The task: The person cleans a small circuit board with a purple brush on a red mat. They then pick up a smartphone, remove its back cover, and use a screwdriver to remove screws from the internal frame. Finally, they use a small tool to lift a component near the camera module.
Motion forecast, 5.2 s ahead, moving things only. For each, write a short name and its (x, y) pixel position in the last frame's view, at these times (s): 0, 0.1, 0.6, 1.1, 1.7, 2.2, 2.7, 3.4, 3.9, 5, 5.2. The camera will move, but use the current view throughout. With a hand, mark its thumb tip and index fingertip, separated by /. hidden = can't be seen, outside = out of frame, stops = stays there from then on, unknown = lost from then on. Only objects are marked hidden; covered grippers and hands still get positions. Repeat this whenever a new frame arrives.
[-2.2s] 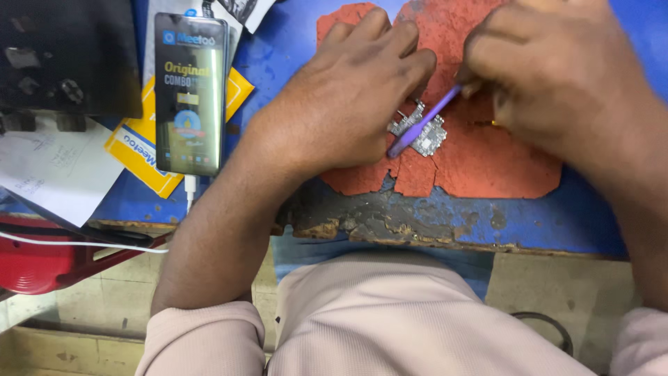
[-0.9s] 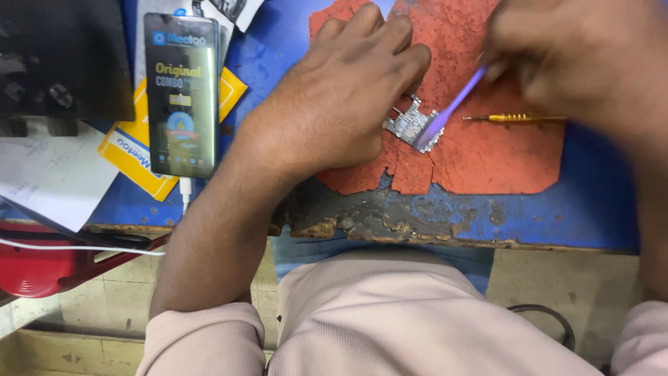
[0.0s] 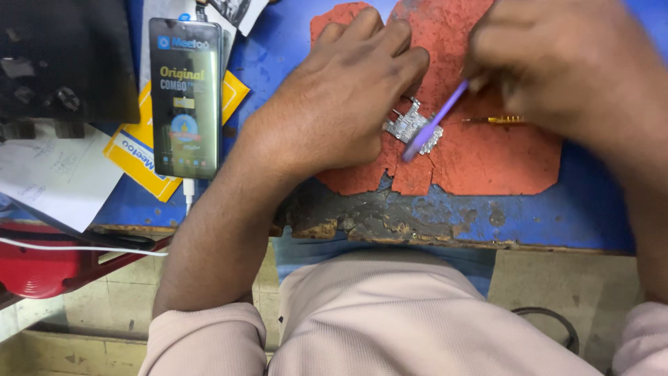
purple brush: (443, 113) (458, 86) (430, 110) (435, 101) (438, 94) (448, 84) (427, 111) (443, 106) (453, 94) (465, 85) (440, 116)
left hand: (375, 112)/(404, 79) (381, 106)/(406, 78) (392, 119)/(410, 76) (381, 117)/(410, 75) (382, 110)/(411, 73) (382, 109)/(404, 84) (388, 124)/(404, 84) (379, 109)/(421, 77) (384, 103)/(422, 75) (371, 110)/(404, 85) (370, 112)/(408, 79)
right hand: (491, 94)/(492, 79) (505, 51)/(494, 52) (485, 79)/(477, 77) (487, 70)/(480, 70) (473, 90)/(482, 64) (499, 51)/(495, 52) (474, 81)/(475, 74) (485, 110)/(501, 76) (488, 106)/(509, 66) (530, 61)/(484, 37) (494, 86)/(483, 75)

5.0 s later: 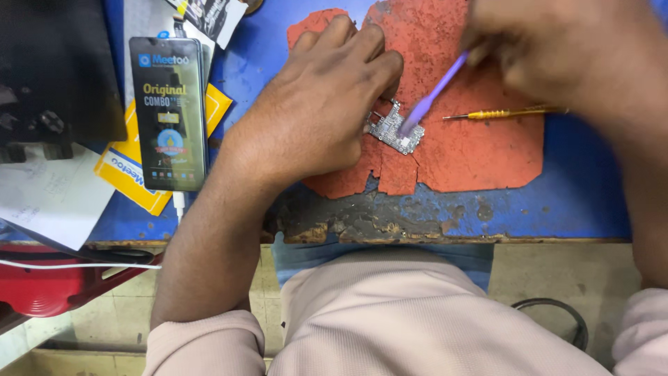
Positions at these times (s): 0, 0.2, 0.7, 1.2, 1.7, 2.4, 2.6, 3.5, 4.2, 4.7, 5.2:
purple brush: (440, 87) (418, 118) (439, 75) (424, 92) (404, 110) (427, 91) (418, 108) (430, 97) (429, 90) (410, 113) (415, 112)
left hand: (351, 117)/(379, 90) (349, 119)/(383, 84) (351, 119)/(382, 92) (352, 122)/(384, 84) (363, 124)/(378, 87) (351, 116)/(373, 99) (353, 114)/(375, 101) (383, 98)/(387, 91) (378, 93)/(401, 91) (392, 93)/(392, 42) (373, 94)/(389, 55)
right hand: (501, 59)/(454, 39) (468, 86)/(456, 76) (493, 28)/(477, 36) (482, 44)/(461, 52) (484, 32)/(463, 46) (474, 49)/(468, 51) (476, 66)/(465, 73) (479, 58)/(464, 45) (466, 53)/(457, 53) (459, 85)/(455, 74) (481, 73)/(468, 72)

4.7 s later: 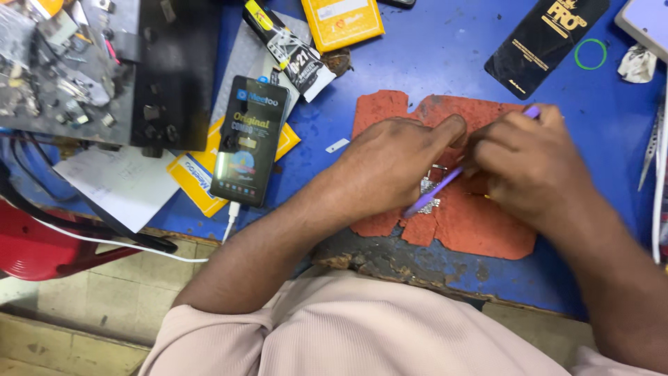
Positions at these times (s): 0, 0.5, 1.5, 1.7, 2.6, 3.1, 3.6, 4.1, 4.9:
purple brush: (443, 185) (447, 185) (462, 173) (455, 175) (460, 172) (458, 173) (456, 175) (461, 171) (464, 165)
left hand: (439, 171)/(451, 138) (423, 167)/(444, 144) (426, 164)/(443, 147) (430, 166)/(440, 147) (432, 168)/(441, 150) stops
right hand: (485, 174)/(485, 168) (503, 170)/(495, 168) (511, 149)/(503, 162) (504, 151)/(501, 161) (517, 155)/(504, 164) (511, 148)/(508, 162) (506, 154)/(504, 160) (514, 150)/(509, 163) (516, 151)/(513, 158)

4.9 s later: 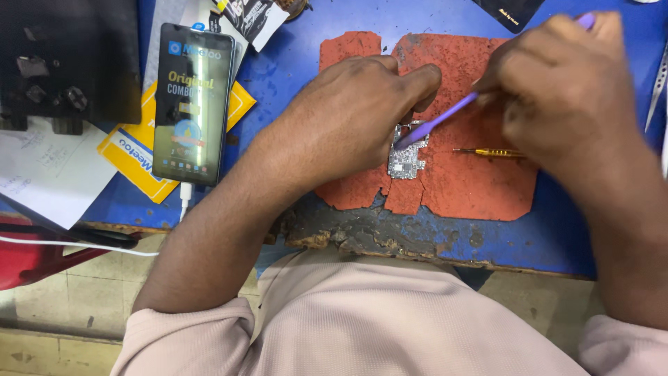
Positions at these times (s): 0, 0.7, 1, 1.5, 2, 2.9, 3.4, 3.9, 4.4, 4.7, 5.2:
purple brush: (447, 115) (437, 137) (433, 143) (452, 124) (443, 132) (434, 141) (434, 144) (455, 117) (433, 137) (433, 138) (447, 125)
right hand: (506, 92)/(503, 100) (494, 100)/(494, 111) (489, 108)/(487, 116) (498, 101)/(493, 104) (502, 104)/(491, 113) (498, 111)/(482, 119) (490, 115)/(480, 124) (494, 95)/(498, 101) (477, 118)/(481, 118) (476, 126)/(477, 111) (496, 109)/(491, 102)

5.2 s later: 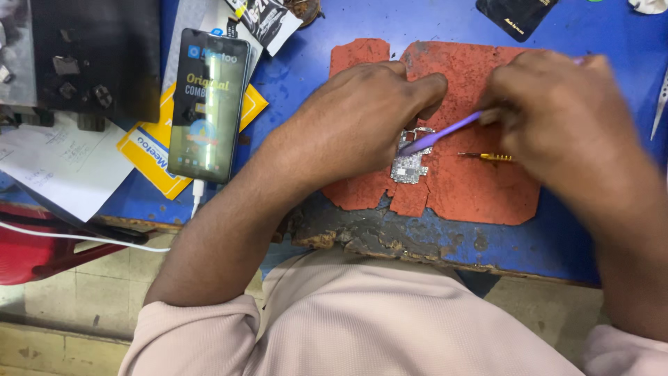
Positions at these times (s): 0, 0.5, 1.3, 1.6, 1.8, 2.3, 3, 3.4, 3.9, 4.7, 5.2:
purple brush: (451, 129) (458, 130) (431, 157) (432, 157) (456, 129) (448, 136) (435, 134) (459, 139) (516, 46) (548, 43) (548, 43)
mint green smartphone: (208, 106) (208, 106) (208, 106) (208, 106) (208, 106) (208, 106) (208, 106) (208, 106) (208, 106) (229, 124) (253, 133)
white charging cable: (107, 241) (107, 241) (107, 241) (107, 241) (107, 241) (107, 241) (62, 259) (93, 246) (85, 258) (68, 246) (69, 241)
left hand: (408, 125)/(419, 104) (402, 127)/(414, 110) (412, 127)/(419, 103) (402, 126)/(420, 103) (418, 137)/(415, 107) (407, 132)/(419, 106) (181, 187)/(173, 179) (230, 190)/(202, 191) (222, 195)/(207, 198) (225, 208)/(206, 206) (229, 218)/(209, 217)
right hand: (499, 114)/(494, 107) (499, 110)/(497, 105) (482, 136)/(472, 132) (483, 135)/(479, 133) (508, 100)/(493, 100) (498, 115)/(485, 109) (482, 113)/(472, 114) (516, 109)/(497, 110) (562, 41)/(568, 28) (250, 195)/(243, 153) (230, 184)/(242, 163)

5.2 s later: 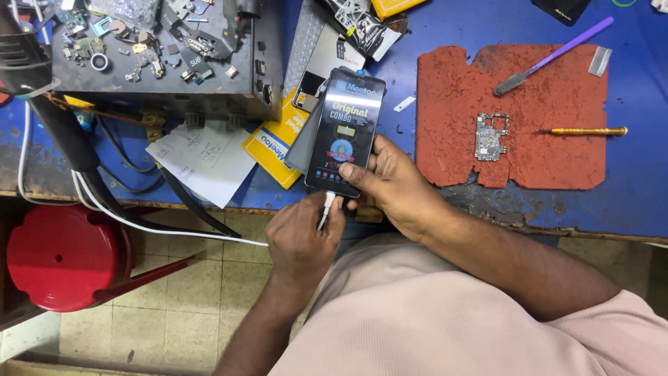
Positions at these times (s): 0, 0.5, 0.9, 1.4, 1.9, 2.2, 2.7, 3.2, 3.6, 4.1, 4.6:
mint green smartphone: (345, 133) (369, 104) (385, 106) (421, 96) (419, 93) (422, 102) (422, 107) (422, 109) (387, 81) (417, 28) (394, 41)
white charging cable: (188, 234) (195, 237) (110, 195) (110, 195) (110, 195) (110, 195) (110, 195) (110, 195) hidden hidden hidden
left hand: (337, 199)/(325, 197) (339, 219)/(335, 194) (329, 190)/(305, 154) (417, 76)/(444, 60) (380, 78)/(413, 26) (381, 78)/(402, 24) (381, 80)/(404, 27) (441, 92)/(410, 34) (429, 69)/(436, 52) (481, 40)/(478, 0) (457, 49)/outside
right hand: (345, 167)/(343, 154) (360, 138)/(358, 120) (398, 161)/(394, 121) (437, 172)/(451, 103) (438, 169)/(447, 114) (445, 173)/(446, 114) (439, 182)/(440, 122) (436, 185)/(439, 125) (451, 199)/(467, 163) (474, 232)/(464, 219) (558, 215)/(555, 202)

